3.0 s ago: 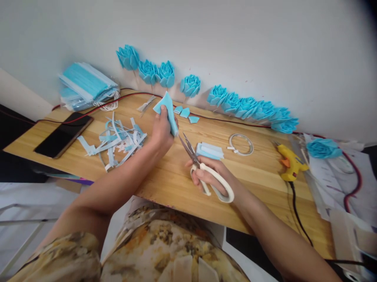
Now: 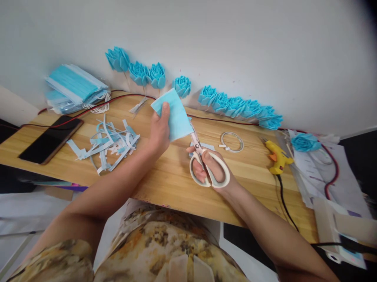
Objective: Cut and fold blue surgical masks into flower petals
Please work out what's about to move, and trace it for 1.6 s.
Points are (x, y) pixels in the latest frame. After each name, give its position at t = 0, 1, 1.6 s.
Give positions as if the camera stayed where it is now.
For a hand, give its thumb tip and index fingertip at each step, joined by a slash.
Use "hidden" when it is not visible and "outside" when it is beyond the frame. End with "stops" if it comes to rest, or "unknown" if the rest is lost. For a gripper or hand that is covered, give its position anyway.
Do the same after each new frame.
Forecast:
white-handled scissors: (201, 154) (209, 148) (210, 147)
folded blue mask piece: (173, 114) (179, 110) (183, 113)
left hand: (169, 101)/(171, 106) (193, 119)/(186, 111) (196, 121)/(190, 114)
right hand: (202, 150)/(187, 152) (213, 146)/(196, 131) (215, 143)/(199, 126)

